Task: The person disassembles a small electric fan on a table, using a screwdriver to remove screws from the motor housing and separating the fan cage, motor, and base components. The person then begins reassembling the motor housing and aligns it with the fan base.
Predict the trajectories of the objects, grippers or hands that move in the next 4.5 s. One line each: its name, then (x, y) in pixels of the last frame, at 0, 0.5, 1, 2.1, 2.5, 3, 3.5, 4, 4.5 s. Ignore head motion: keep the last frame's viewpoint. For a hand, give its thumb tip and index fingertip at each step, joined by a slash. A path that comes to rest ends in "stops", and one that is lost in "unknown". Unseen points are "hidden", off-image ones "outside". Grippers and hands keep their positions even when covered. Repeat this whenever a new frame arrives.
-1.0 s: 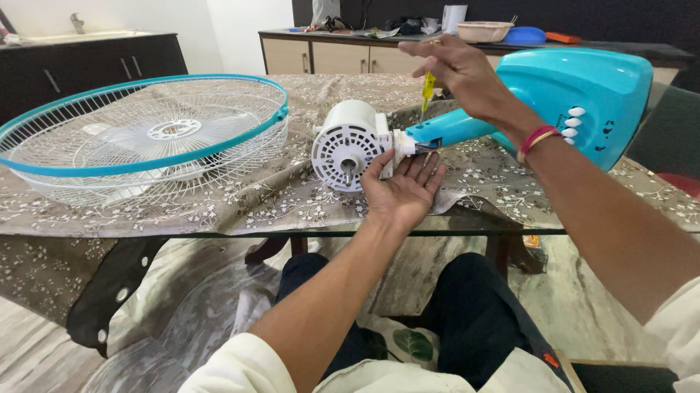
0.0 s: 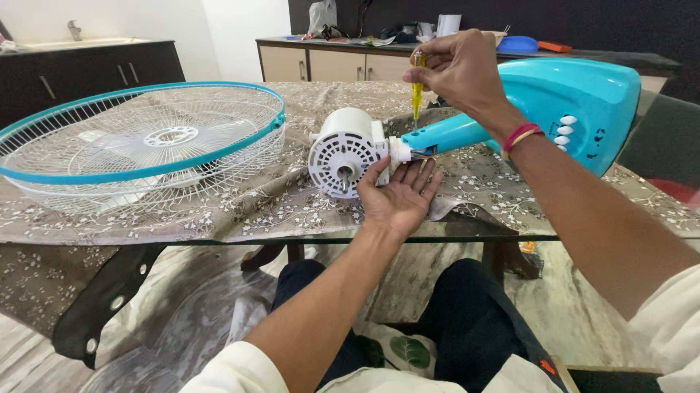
yellow screwdriver: (417, 94) (415, 91) (422, 93) (473, 183) stops
white knob bolt: hidden hidden hidden hidden (338, 94) (424, 111) (426, 114) stops
left hand: (387, 158)/(411, 151) (387, 157)/(413, 149) (385, 159)/(408, 151) (297, 174)/(299, 172) (338, 104)/(335, 92) (415, 126)/(410, 86) (403, 168)/(393, 144) (392, 161)/(359, 117) (403, 157)/(363, 121)
right hand: (405, 74)/(412, 58) (413, 81)/(398, 60) (416, 75)/(427, 67) (463, 189)/(442, 169) (436, 110)/(424, 90) (425, 97)/(418, 84) (416, 119)/(416, 112) (436, 89)/(447, 111) (435, 123)/(448, 120)

